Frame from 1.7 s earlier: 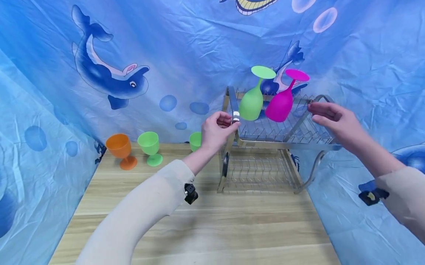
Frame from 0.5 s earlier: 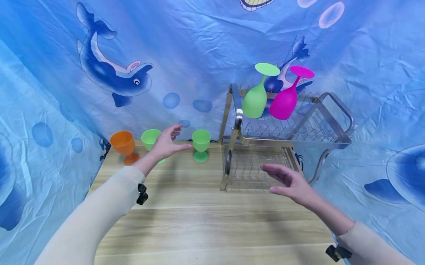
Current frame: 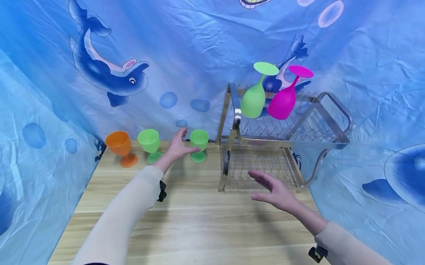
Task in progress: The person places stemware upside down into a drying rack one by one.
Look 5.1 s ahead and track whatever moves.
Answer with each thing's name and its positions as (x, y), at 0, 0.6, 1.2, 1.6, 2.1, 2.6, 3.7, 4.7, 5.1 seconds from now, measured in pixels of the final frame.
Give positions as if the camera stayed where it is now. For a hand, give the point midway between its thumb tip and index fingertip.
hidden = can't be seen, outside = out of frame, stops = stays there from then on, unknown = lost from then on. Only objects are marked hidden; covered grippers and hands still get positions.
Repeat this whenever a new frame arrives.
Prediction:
green plastic goblet: (199, 144) (199, 144) (200, 144) (191, 144) (184, 154) (195, 162) (197, 165) (202, 167) (205, 168)
left hand: (189, 137) (194, 139) (195, 138) (185, 136) (175, 144) (185, 154) (188, 155) (190, 166) (190, 168)
right hand: (248, 185) (243, 184) (237, 182) (230, 181) (211, 176) (200, 175) (199, 178) (207, 173) (209, 172)

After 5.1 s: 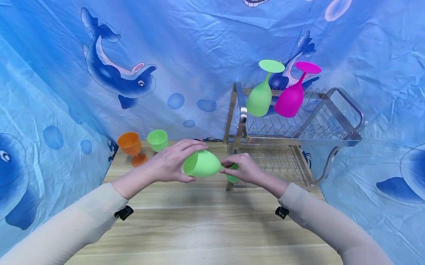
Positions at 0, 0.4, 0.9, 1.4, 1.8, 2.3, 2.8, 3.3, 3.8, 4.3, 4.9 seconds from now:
green plastic goblet: (209, 165) (209, 165) (200, 163) (197, 160) (204, 166) (209, 169) (211, 169) (213, 168) (216, 167) (243, 164) (309, 128)
left hand: (197, 166) (194, 167) (184, 164) (179, 163) (186, 169) (193, 172) (197, 171) (199, 171) (202, 170) (208, 147) (236, 119)
right hand: (216, 171) (218, 169) (228, 170) (218, 182) (210, 164) (209, 159) (209, 157) (207, 156) (211, 156) (238, 152) (304, 111)

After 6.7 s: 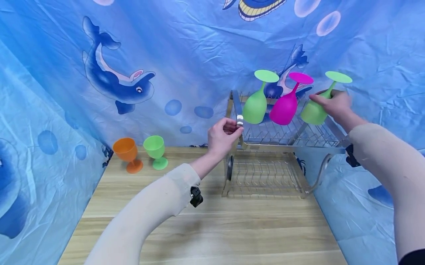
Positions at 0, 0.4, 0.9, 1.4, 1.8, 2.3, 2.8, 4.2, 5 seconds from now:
left hand: (237, 126) (237, 127) (237, 127) (237, 127) (237, 126) (235, 127) (190, 130) (146, 146) (148, 142)
right hand: (315, 96) (310, 99) (309, 100) (331, 98) (342, 114) (306, 145) (271, 171) (241, 187) (233, 187)

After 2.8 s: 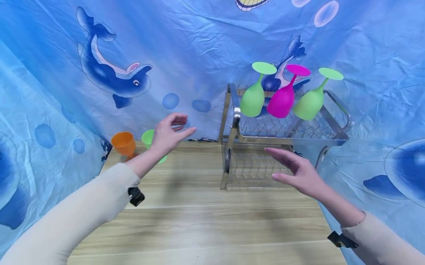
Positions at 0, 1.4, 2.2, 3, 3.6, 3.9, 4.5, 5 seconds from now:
green plastic goblet: (149, 139) (149, 139) (153, 140) (158, 140) (173, 143) (180, 147) (192, 153) (194, 154)
left hand: (187, 123) (144, 140) (146, 136) (151, 138) (168, 141) (179, 145) (188, 147) (187, 151)
right hand: (267, 163) (239, 180) (230, 180) (222, 179) (202, 170) (195, 168) (196, 169) (200, 170)

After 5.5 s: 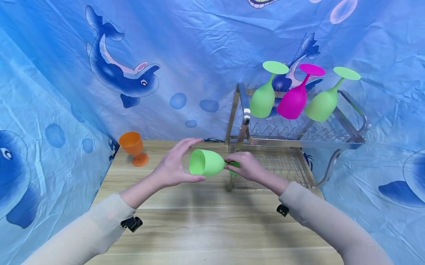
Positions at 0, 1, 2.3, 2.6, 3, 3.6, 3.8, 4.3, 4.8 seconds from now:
green plastic goblet: (212, 163) (200, 167) (205, 168) (208, 168) (212, 162) (214, 162) (214, 162) (219, 164) (235, 169)
left hand: (199, 161) (186, 172) (191, 171) (194, 169) (197, 166) (200, 166) (201, 166) (198, 166) (184, 158)
right hand: (219, 166) (219, 162) (205, 157) (206, 157) (212, 150) (212, 148) (213, 148) (218, 148) (237, 153)

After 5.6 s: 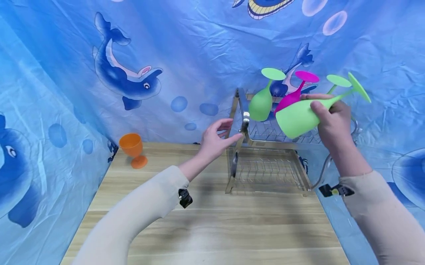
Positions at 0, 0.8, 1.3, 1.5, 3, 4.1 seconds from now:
green plastic goblet: (307, 114) (282, 107) (276, 113) (275, 114) (270, 117) (271, 116)
left hand: (234, 127) (242, 122) (242, 123) (242, 123) (242, 123) (215, 127)
right hand: (306, 97) (276, 93) (267, 102) (265, 104) (263, 106) (300, 131)

